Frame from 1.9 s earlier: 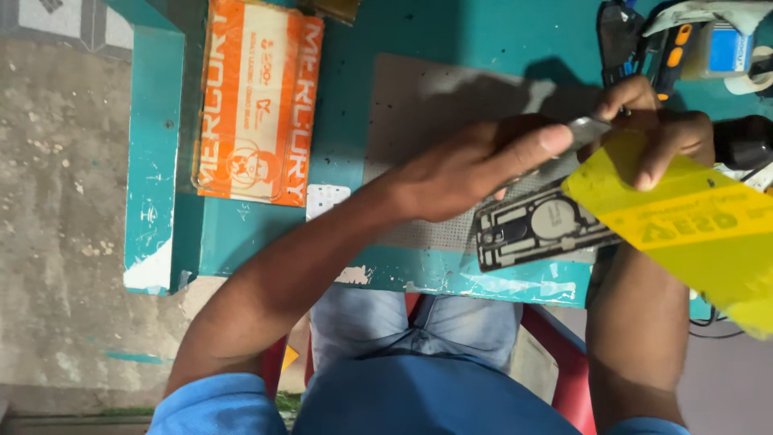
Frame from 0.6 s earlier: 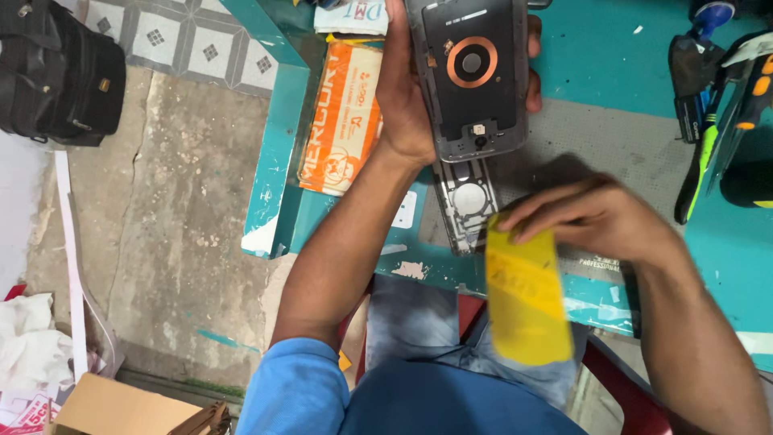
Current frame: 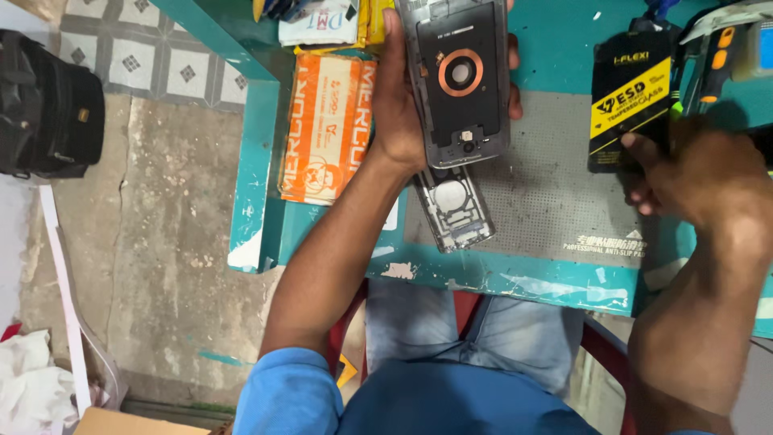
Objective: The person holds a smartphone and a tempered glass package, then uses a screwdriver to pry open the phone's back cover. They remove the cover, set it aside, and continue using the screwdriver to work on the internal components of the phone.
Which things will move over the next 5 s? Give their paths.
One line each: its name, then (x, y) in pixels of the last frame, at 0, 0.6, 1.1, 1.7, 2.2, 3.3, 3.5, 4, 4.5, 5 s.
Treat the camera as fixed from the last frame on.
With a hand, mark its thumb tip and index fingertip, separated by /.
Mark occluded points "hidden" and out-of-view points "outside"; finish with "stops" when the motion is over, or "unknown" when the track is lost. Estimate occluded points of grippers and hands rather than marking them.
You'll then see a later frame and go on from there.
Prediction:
smartphone with exposed copper coil: (459, 73) (494, 71) (500, 87) (501, 75) (513, 78) (534, 118) (535, 119) (544, 96) (561, 154) (547, 155)
black and yellow tempered glass package: (629, 104) (648, 103) (648, 103) (648, 103) (648, 103) (656, 78) (671, 87) (657, 115) stops
gray metal phone frame plate: (454, 199) (449, 196) (459, 153) stops
green and black handled tool: (679, 103) (679, 103) (679, 103) (679, 103) (679, 103) (679, 103) (718, 113) (719, 122) stops
left hand: (379, 16)/(504, 18) (422, 1)/(555, 6) (438, 16)/(561, 29) (433, 6)/(559, 14) (457, 11)/(567, 28) (495, 53)/(576, 83) (499, 52)/(579, 80) (498, 55)/(570, 75) (489, 177)/(516, 111) (462, 169)/(522, 113)
right hand: (632, 136)/(660, 161) (453, 243)/(459, 204) (517, 250)/(523, 186) (683, 203)/(719, 211) (756, 140)/outside (560, 191)/(597, 115) (589, 190)/(640, 119) (517, 190)/(607, 69) (577, 214)/(565, 111) (576, 208)/(553, 119)

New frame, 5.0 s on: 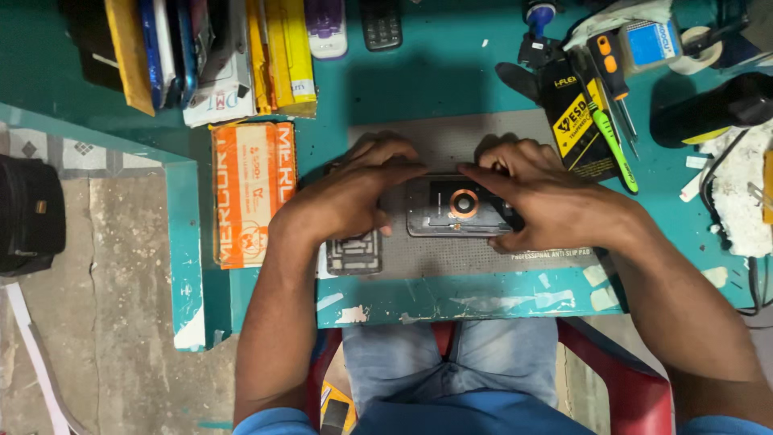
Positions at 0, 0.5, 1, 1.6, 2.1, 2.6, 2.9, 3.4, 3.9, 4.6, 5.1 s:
smartphone with exposed copper coil: (463, 204) (460, 206) (464, 209) (470, 207) (472, 216) (474, 230) (475, 231) (472, 224) (477, 225) (460, 228) (468, 218)
black and orange screwdriver: (610, 66) (610, 66) (610, 66) (603, 60) (560, 110) (502, 176) (485, 220) (493, 233) (461, 254) (457, 239) (461, 235)
left hand: (384, 233)/(427, 172) (402, 252)/(429, 177) (405, 251)/(428, 180) (410, 246)/(421, 179) (414, 253)/(419, 194) (415, 261)/(432, 199) (420, 246)/(436, 201) (421, 237)/(435, 205) (421, 237)/(434, 206) (424, 236)/(431, 203) (436, 212)/(432, 201)
right hand: (504, 248)/(462, 168) (497, 250)/(459, 175) (543, 119)/(550, 108) (621, 106)/(632, 91) (597, 133)/(604, 111) (476, 208)/(515, 135) (470, 251)/(496, 196) (494, 255)/(475, 238) (467, 274)/(450, 254) (475, 244)/(476, 236) (485, 242)/(471, 233)

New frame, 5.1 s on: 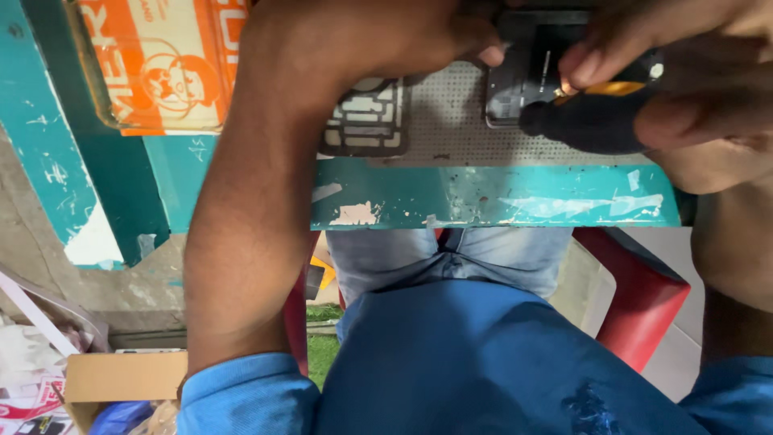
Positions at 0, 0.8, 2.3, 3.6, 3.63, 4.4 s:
smartphone with exposed copper coil: (556, 66) (554, 87) (572, 83) (693, 90) (697, 106) (662, 176)
black and orange screwdriver: (592, 117) (577, 153) (699, 30) outside outside outside
left hand: (502, 49)/(490, 24) (503, 66)/(510, 21) (496, 39)/outside (600, 56)/outside (602, 76)/outside (605, 142)/(648, 58)
right hand: (618, 129)/(606, 111) (616, 175)/(538, 121) (651, 87)/(688, 19) (705, 86)/outside (709, 102)/outside (684, 172)/outside

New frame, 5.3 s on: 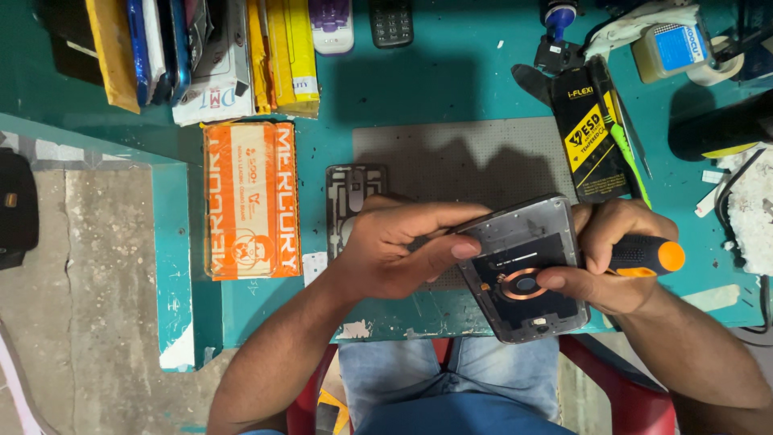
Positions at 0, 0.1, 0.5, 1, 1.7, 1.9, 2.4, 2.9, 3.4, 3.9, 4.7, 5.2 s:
smartphone with exposed copper coil: (523, 273) (524, 273) (523, 270) (523, 259) (523, 261) (524, 260) (524, 248) (482, 182) (475, 180) (479, 180) stops
black and orange screwdriver: (646, 256) (645, 255) (643, 254) (642, 236) (651, 243) (653, 245) (639, 216) (610, 188) (616, 202) (626, 203) stops
left hand: (472, 250)/(485, 214) (472, 250)/(485, 214) (472, 248)/(488, 212) (466, 249)/(490, 205) (465, 251)/(493, 204) (465, 249)/(493, 205) (460, 214)/(491, 182) (390, 153)/(417, 122) (373, 161)/(404, 124) (375, 161)/(409, 126) (372, 165)/(408, 130) (375, 168)/(408, 130)
right hand: (548, 272)/(600, 261) (547, 271)/(599, 260) (548, 270)/(600, 261) (551, 256)/(600, 244) (557, 256)/(603, 249) (558, 257)/(606, 250) (557, 235)/(602, 236) (574, 209)/(571, 197) (590, 231)/(555, 192) (599, 231)/(560, 192) (596, 234)/(559, 196) (592, 234)/(557, 196)

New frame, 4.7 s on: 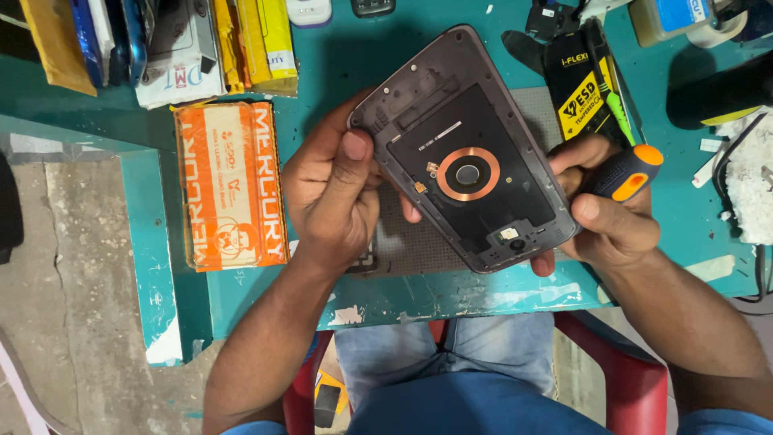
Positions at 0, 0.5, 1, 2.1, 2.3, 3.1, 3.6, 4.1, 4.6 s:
smartphone with exposed copper coil: (465, 160) (465, 160) (469, 158) (467, 166) (461, 165) (460, 185) (459, 185) (491, 237) (514, 264)
black and orange screwdriver: (626, 176) (624, 175) (623, 171) (602, 172) (592, 177) (563, 190) (560, 201) (600, 197) (618, 198)
left hand: (347, 142)/(387, 102) (350, 145)/(387, 102) (355, 160)/(393, 105) (376, 186)/(426, 153) (374, 180)/(431, 156) (377, 193)/(441, 184) (376, 166)/(431, 172) (393, 277)/(462, 175) (420, 309)/(482, 165)
right hand: (592, 206)/(553, 167) (588, 206)/(550, 167) (580, 197)/(550, 167) (553, 197)/(539, 168) (542, 200)/(530, 172) (514, 209)/(484, 178) (515, 226)/(487, 177) (569, 238)/(545, 200) (601, 248)/(565, 225)

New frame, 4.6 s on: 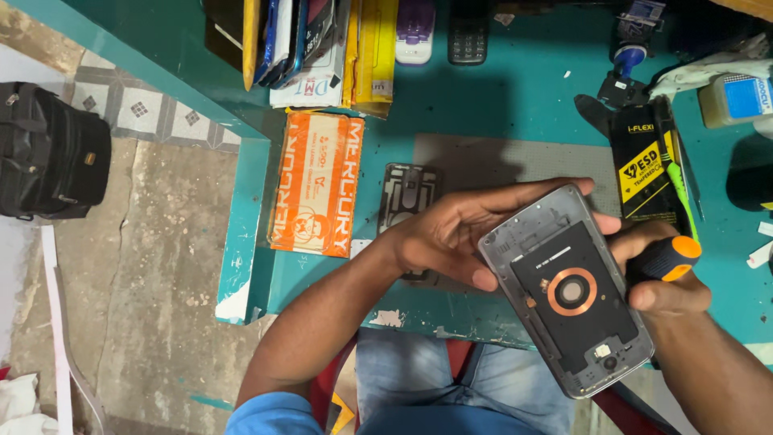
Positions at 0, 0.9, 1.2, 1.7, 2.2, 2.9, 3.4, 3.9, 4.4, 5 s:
smartphone with exposed copper coil: (569, 291) (565, 280) (560, 278) (558, 275) (555, 268) (559, 268) (560, 268) (562, 263) (559, 249) (556, 238)
black and orange screwdriver: (667, 259) (664, 252) (661, 253) (660, 251) (655, 245) (656, 241) (661, 236) (669, 235) (665, 238) (659, 236)
left hand: (497, 294)/(563, 194) (492, 280)/(566, 194) (496, 279)/(568, 191) (488, 276)/(567, 192) (486, 272)/(563, 187) (501, 271)/(568, 177) (499, 276)/(557, 177) (497, 273)/(550, 189) (486, 235)/(519, 221) (493, 214)/(524, 208)
right hand: (646, 300)/(613, 276) (637, 286)/(606, 271) (635, 286)/(604, 271) (631, 286)/(599, 266) (624, 277)/(595, 262) (624, 270)/(592, 256) (625, 262)/(596, 257) (633, 260)/(603, 256) (630, 264)/(603, 254) (620, 258)/(596, 239)

